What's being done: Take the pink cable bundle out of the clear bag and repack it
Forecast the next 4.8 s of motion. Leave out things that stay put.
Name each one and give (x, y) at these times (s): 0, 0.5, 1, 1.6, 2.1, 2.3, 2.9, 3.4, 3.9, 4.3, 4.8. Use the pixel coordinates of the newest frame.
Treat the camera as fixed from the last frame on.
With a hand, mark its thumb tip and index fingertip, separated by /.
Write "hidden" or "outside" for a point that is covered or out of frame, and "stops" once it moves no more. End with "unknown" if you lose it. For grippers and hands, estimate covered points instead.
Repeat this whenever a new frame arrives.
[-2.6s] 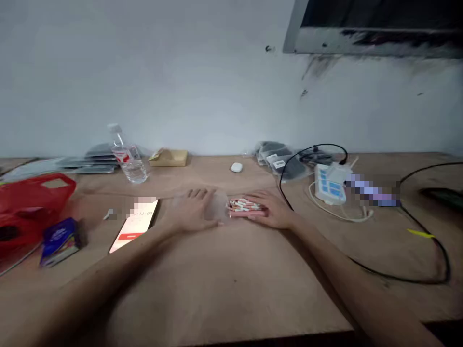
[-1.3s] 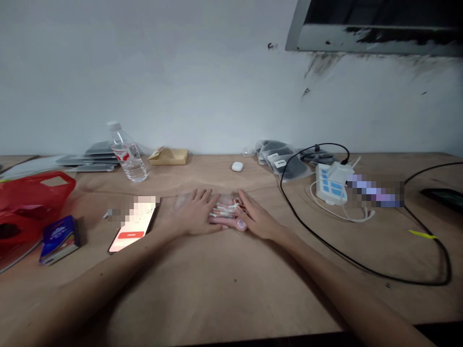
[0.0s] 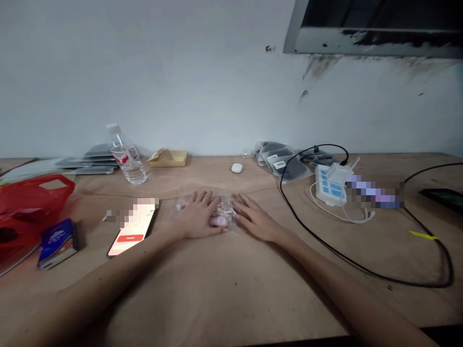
clear plastic bag: (205, 211) (205, 213) (204, 212) (202, 209) (201, 207) (201, 207) (201, 208) (202, 207) (213, 208) (221, 209) (224, 210)
right hand: (234, 217)/(228, 203) (236, 211)/(235, 195) (237, 213)/(232, 200) (233, 217)/(230, 205) (235, 214)/(230, 205) (234, 216)/(230, 196) (224, 234)/(223, 205) (225, 229)/(223, 204) (239, 208)/(234, 193) (237, 212)/(234, 193) (240, 212)/(235, 196)

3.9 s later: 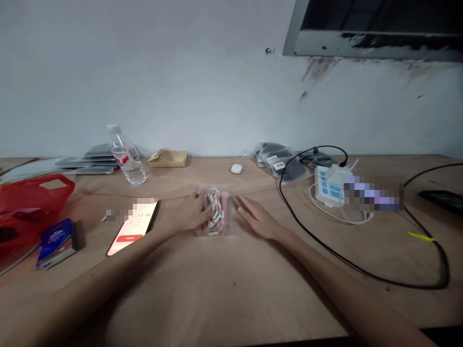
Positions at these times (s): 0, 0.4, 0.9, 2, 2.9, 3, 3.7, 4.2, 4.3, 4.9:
clear plastic bag: (213, 209) (221, 209) (224, 211) (224, 211) (224, 211) (224, 211) (224, 211) (224, 211) (224, 213) (212, 206)
right hand: (238, 209)/(234, 194) (237, 212)/(233, 194) (239, 213)/(235, 197) (242, 215)/(236, 199) (241, 214)/(235, 197) (241, 215)/(235, 195) (241, 215)/(235, 199) (241, 215)/(235, 200) (242, 214)/(236, 198) (242, 209)/(236, 205)

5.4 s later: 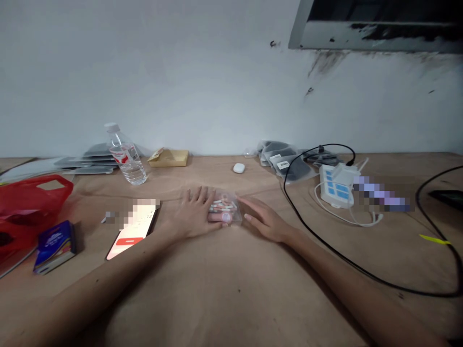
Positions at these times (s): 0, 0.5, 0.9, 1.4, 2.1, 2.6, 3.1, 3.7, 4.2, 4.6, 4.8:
pink and white cable bundle: (218, 210) (221, 213) (224, 215) (235, 210) (240, 212) (238, 210) (257, 201) (234, 220) (229, 218) stops
clear plastic bag: (213, 207) (214, 211) (215, 213) (215, 210) (215, 212) (214, 210) (201, 189) (209, 181) stops
left hand: (226, 224)/(216, 192) (228, 226)/(217, 198) (232, 230)/(220, 200) (225, 226)/(217, 198) (226, 226)/(217, 198) (224, 227)/(218, 198) (206, 200)/(200, 194) (229, 221)/(230, 204) (226, 230)/(223, 209) (233, 234)/(227, 198) (231, 234)/(230, 204)
right hand: (244, 215)/(236, 198) (240, 216)/(234, 205) (241, 212)/(239, 214) (256, 201)/(254, 201) (252, 217)/(242, 201) (245, 226)/(235, 201) (265, 212)/(257, 195) (234, 229)/(228, 201) (240, 227)/(234, 198) (242, 218)/(234, 197) (241, 219)/(232, 199)

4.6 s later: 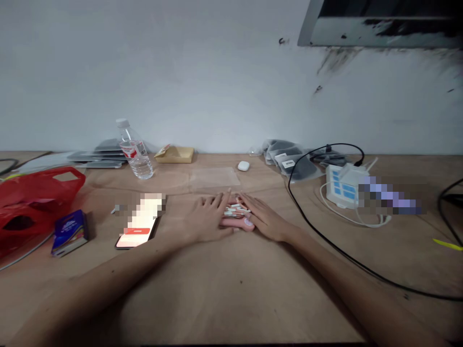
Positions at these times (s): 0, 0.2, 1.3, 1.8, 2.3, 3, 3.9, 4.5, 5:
pink and white cable bundle: (233, 214) (233, 214) (235, 210) (230, 202) (229, 201) (228, 201) (228, 203) stops
left hand: (236, 229)/(232, 194) (235, 229)/(234, 200) (229, 213)/(231, 209) (248, 205)/(249, 211) (248, 213)/(241, 212) (248, 213)/(249, 215) (244, 214)/(246, 217) stops
right hand: (246, 214)/(238, 194) (245, 215)/(237, 196) (260, 199)/(243, 193) (232, 172)/(212, 167) (231, 167)/(216, 168) (233, 168)/(211, 173) (231, 168)/(214, 174) (235, 158)/(214, 177) (234, 159)/(214, 177)

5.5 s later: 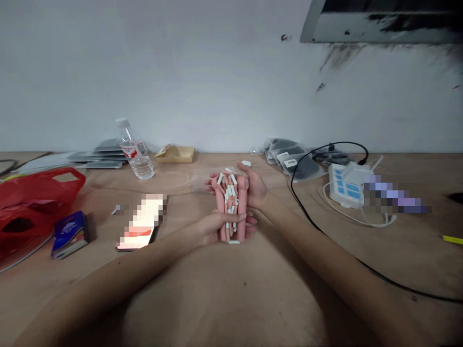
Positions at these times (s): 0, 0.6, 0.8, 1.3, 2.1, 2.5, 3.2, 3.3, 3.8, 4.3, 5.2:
pink and white cable bundle: (231, 205) (236, 210) (236, 212) (238, 220) (238, 218) (238, 213) (238, 213) (237, 213) (237, 213) (234, 214) (242, 215)
clear plastic bag: (201, 180) (201, 180) (201, 180) (201, 180) (201, 180) (201, 180) (201, 180) (201, 180) (201, 180) (201, 180) (202, 195)
left hand: (248, 216)/(249, 215) (218, 213)/(222, 205) (221, 214)/(224, 208) (240, 238)/(234, 208) (238, 228)/(232, 207) (235, 219)/(228, 202) (231, 217)/(236, 206) (229, 216)/(232, 202) (233, 224)/(233, 202) (230, 214)/(226, 190) (216, 196)/(210, 192)
right hand: (233, 161)/(215, 177) (255, 203)/(244, 194) (252, 210)/(240, 202) (252, 208)/(240, 200) (250, 215)/(241, 196) (244, 214)/(238, 195) (247, 217)/(242, 193) (247, 217)/(242, 193) (247, 217)/(242, 193) (237, 228)/(228, 204) (246, 228)/(238, 205)

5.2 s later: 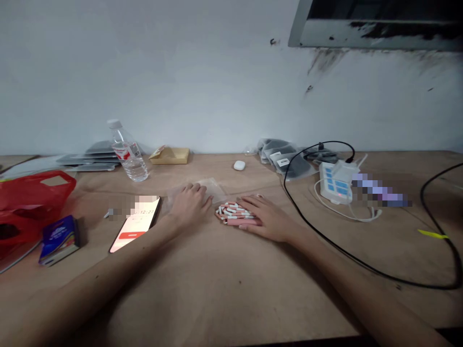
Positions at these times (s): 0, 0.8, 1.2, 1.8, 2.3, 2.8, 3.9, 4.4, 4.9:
pink and white cable bundle: (237, 214) (252, 200) (253, 201) (249, 197) (245, 205) (244, 207) (247, 209) (240, 212) (239, 212)
clear plastic bag: (197, 196) (202, 205) (203, 205) (204, 205) (206, 205) (208, 207) (215, 210) (213, 211) (212, 211)
left hand: (211, 197)/(205, 193) (223, 220)/(215, 190) (222, 221)/(216, 191) (223, 221)/(217, 192) (221, 220)/(215, 189) (222, 225)/(219, 195) (232, 229)/(226, 198) (229, 230)/(227, 198) (228, 230)/(226, 198)
right hand: (241, 227)/(233, 204) (254, 206)/(252, 196) (252, 206)/(246, 194) (251, 202)/(242, 190) (251, 210)/(238, 198) (247, 211)/(239, 198) (262, 189)/(256, 182) (248, 197)/(241, 187) (250, 205)/(240, 195)

